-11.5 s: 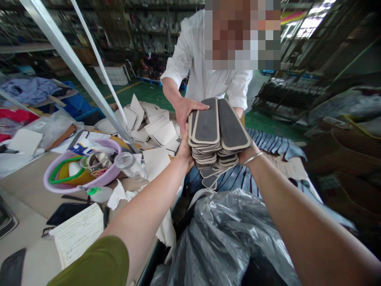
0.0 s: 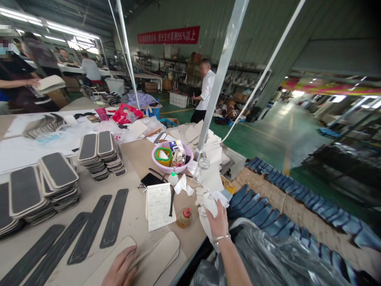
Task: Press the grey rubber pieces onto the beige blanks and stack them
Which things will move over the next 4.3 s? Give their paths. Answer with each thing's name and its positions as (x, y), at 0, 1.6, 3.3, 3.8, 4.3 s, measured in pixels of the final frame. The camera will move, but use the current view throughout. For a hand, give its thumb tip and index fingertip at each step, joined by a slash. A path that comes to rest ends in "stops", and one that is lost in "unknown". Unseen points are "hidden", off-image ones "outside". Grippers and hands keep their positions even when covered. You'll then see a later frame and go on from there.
basket covered with grey plastic: (274, 261) (274, 261) hidden (294, 280) (297, 280)
right hand: (209, 210)/(219, 201) (216, 206)/(217, 196) unknown

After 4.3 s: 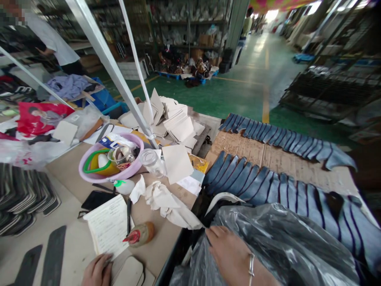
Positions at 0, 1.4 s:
basket covered with grey plastic: (274, 250) (250, 273)
right hand: (212, 249)/(204, 237) (189, 258)/(197, 262)

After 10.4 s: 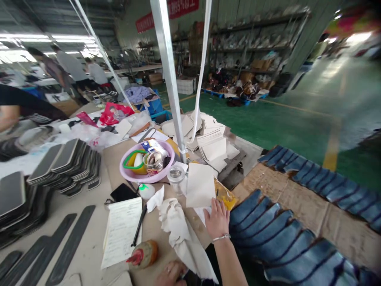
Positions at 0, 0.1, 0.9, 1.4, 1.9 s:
right hand: (207, 209)/(213, 198) (206, 210)/(212, 198) outside/(212, 279) outside outside

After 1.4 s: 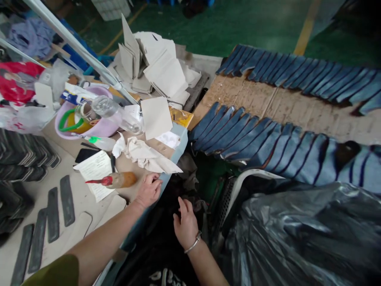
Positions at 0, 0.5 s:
right hand: (179, 218)/(179, 199) (186, 246)/(186, 229)

